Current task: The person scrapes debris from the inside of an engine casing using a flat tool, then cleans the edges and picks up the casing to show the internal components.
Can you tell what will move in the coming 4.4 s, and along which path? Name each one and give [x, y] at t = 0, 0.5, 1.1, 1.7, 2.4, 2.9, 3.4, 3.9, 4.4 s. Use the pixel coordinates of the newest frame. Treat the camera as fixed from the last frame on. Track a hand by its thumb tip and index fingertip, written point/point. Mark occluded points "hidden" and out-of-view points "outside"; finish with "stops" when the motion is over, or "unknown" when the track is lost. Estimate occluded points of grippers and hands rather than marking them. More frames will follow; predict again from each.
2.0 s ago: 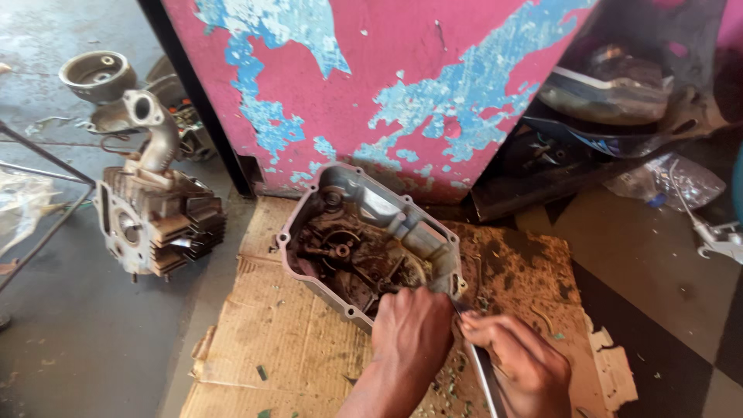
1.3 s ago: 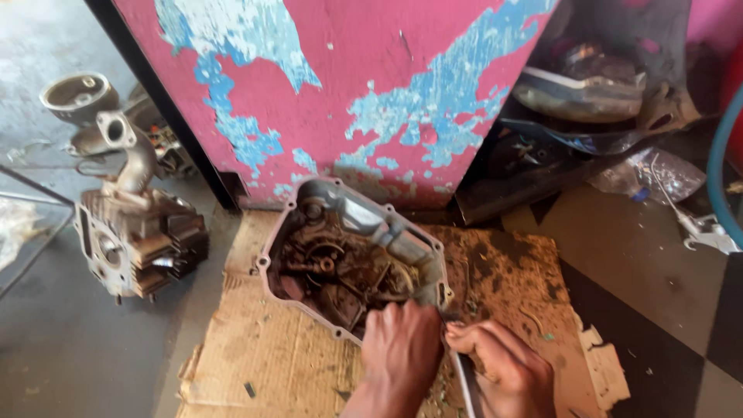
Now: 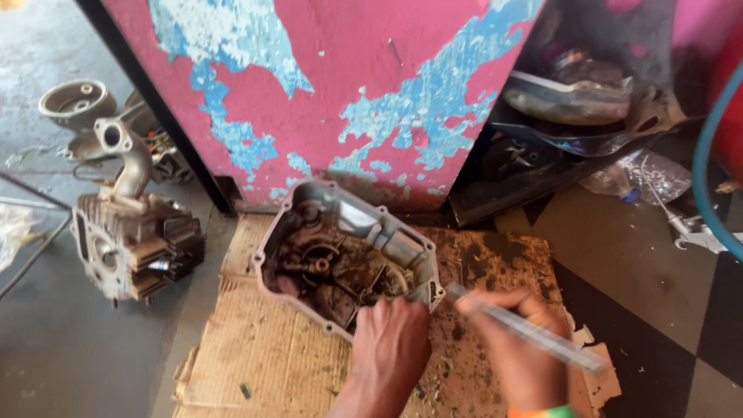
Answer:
flat metal scraper: [525, 329] [521, 300] [524, 306] [467, 345] [493, 323] [485, 328] [476, 339] [461, 341] [457, 297]
left hand: [404, 331]/[402, 331] [441, 303]/[402, 313] [411, 322]/[405, 325] [410, 315]/[405, 322] [415, 319]/[412, 317] [410, 315]/[407, 316] [414, 322]/[408, 324] [414, 320]/[411, 322] [421, 334]/[423, 320]
right hand: [469, 307]/[477, 308] [510, 291]/[499, 293] [469, 299]/[477, 297] [452, 298]/[452, 297] [501, 325]/[507, 331] [476, 339]/[465, 295] [481, 361]/[473, 327] [461, 351]/[456, 319] [439, 307]/[443, 279]

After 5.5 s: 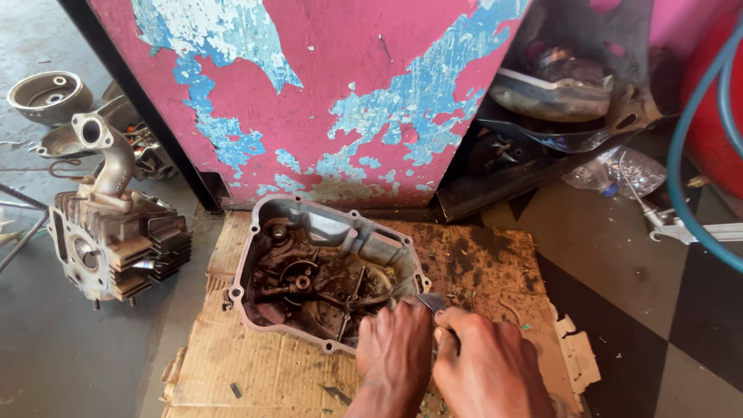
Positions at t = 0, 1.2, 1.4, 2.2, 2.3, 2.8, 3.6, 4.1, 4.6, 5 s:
flat metal scraper: [450, 337] [441, 323] [445, 307] [457, 331] [458, 330] [449, 324] [448, 308] [469, 324] [466, 317] [461, 313]
left hand: [415, 335]/[409, 320] [419, 319]/[408, 319] [406, 312]/[408, 305] [408, 329]/[402, 323] [408, 331]/[403, 326] [407, 333]/[404, 323] [412, 334]/[411, 315] [402, 322]/[401, 323] [408, 327]/[403, 322] [407, 330]/[406, 323]
right hand: [446, 337]/[444, 315] [428, 318]/[424, 304] [435, 298]/[431, 281] [446, 331]/[447, 311] [443, 328]/[444, 309] [433, 316]/[438, 304] [433, 303]/[433, 288] [453, 325]/[457, 306] [443, 313]/[448, 296] [440, 311]/[445, 298]

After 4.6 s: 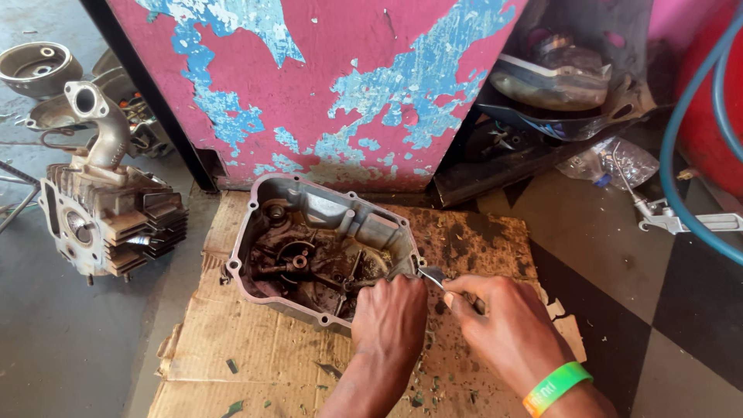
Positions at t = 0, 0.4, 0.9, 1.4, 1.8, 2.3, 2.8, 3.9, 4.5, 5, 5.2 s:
open metal engine casing: [324, 257] [324, 261] [324, 248] [335, 255] [335, 251] [335, 250] [334, 254] [335, 257] [337, 253] [341, 251] [342, 248]
flat metal scraper: [468, 301] [462, 298] [573, 305] [472, 317] [469, 313] [468, 303] [488, 251] [480, 301] [473, 222] stops
left hand: [407, 312]/[403, 306] [407, 314]/[406, 307] [402, 306]/[406, 299] [405, 308]/[405, 305] [400, 313]/[400, 310] [404, 310]/[404, 309] [398, 305]/[399, 305] [416, 295]/[397, 295] [398, 313]/[394, 310] stops
right hand: [445, 296]/[450, 280] [442, 295]/[446, 282] [461, 327]/[459, 298] [472, 333]/[468, 305] [469, 330]/[458, 305] [468, 312]/[452, 282] [490, 270]/[490, 244] [473, 329]/[479, 324] [435, 254]/[443, 238] [441, 254]/[448, 241] [448, 261]/[449, 243]

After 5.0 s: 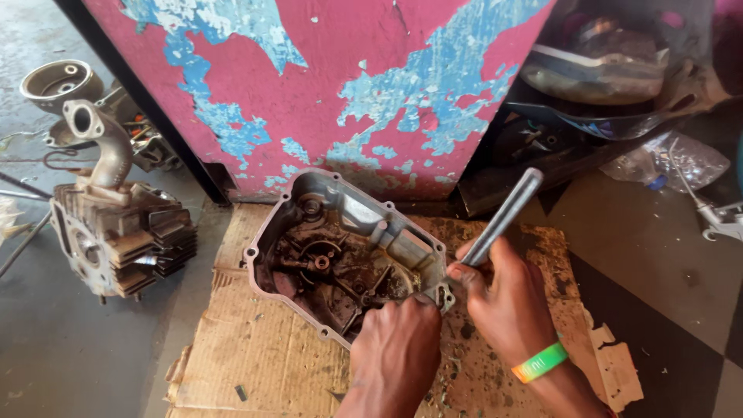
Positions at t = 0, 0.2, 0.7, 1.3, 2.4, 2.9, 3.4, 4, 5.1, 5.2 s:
flat metal scraper: [492, 232] [497, 236] [488, 245] [484, 254] [498, 235] [495, 229] [491, 233] [487, 227] [495, 260] [537, 238]
right hand: [457, 269]/[466, 254] [466, 277]/[466, 256] [450, 278]/[461, 263] [448, 288]/[452, 271] [461, 276]/[466, 258] [466, 270]/[464, 253] [457, 267]/[460, 253] [463, 267]/[460, 253] [461, 295]/[466, 277] [481, 274]/[491, 265]

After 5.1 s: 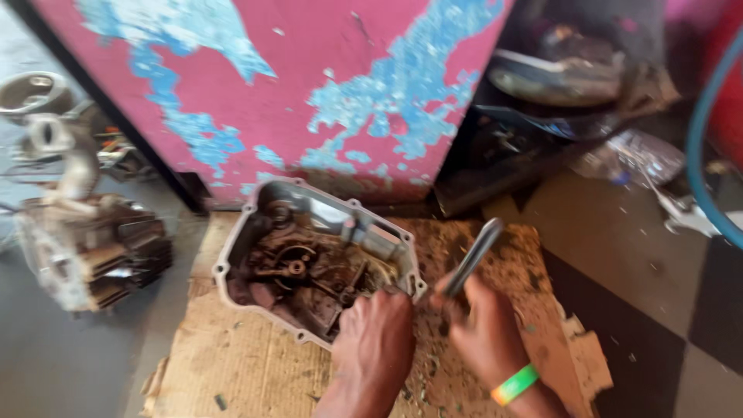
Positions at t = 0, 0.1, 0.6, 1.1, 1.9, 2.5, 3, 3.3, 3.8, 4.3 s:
open metal engine casing: [319, 268] [324, 268] [306, 271] [317, 273] [322, 266] [321, 267] [318, 266] [318, 262] [318, 263] [326, 251]
flat metal scraper: [468, 265] [505, 242] [470, 235] [479, 228] [450, 236] [452, 240] [453, 237] [461, 237] [452, 220] [466, 259]
left hand: [392, 332]/[394, 326] [393, 333]/[393, 324] [376, 265]/[363, 276] [418, 201]/[404, 226] [419, 197]/[405, 217] [418, 192]/[409, 220] [419, 195]/[407, 216] [421, 199]/[410, 213] [418, 189]/[409, 216] [435, 206]/[425, 228]
right hand: [436, 299]/[440, 282] [454, 278]/[463, 270] [419, 262]/[425, 254] [429, 256]/[436, 245] [426, 262]/[429, 250] [430, 277]/[429, 259] [436, 272]/[431, 258] [436, 271]/[429, 255] [429, 262]/[430, 251] [433, 293]/[431, 282]

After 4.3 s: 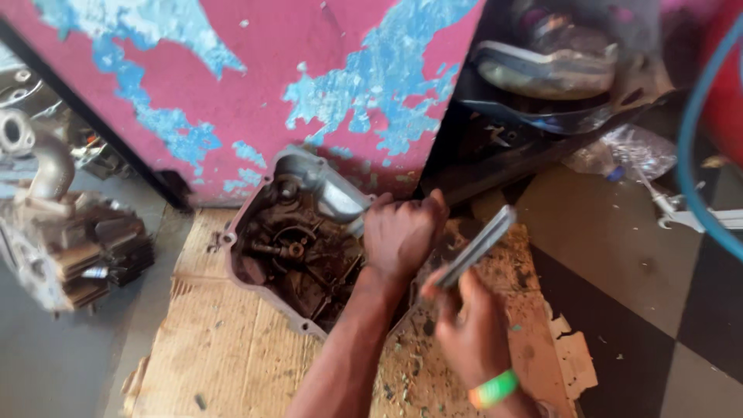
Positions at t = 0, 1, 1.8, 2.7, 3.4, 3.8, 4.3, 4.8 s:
open metal engine casing: [323, 247] [320, 248] [314, 248] [318, 253] [314, 251] [298, 266] [305, 273] [315, 271]
flat metal scraper: [470, 254] [471, 246] [454, 211] [482, 220] [466, 237] [488, 227] [482, 212] [450, 215]
left hand: [437, 198]/[427, 221] [437, 188]/[422, 211] [428, 188]/[413, 209] [425, 186]/[413, 204] [424, 181]/[413, 206] [382, 158]/[372, 182] [404, 201]/[384, 230] [400, 190]/[389, 207]
right hand: [436, 290]/[434, 279] [439, 279]/[436, 263] [420, 250]/[428, 249] [436, 253]/[439, 250] [427, 274]/[431, 267] [444, 249]/[453, 229] [437, 234]/[439, 227] [421, 255]/[423, 240]

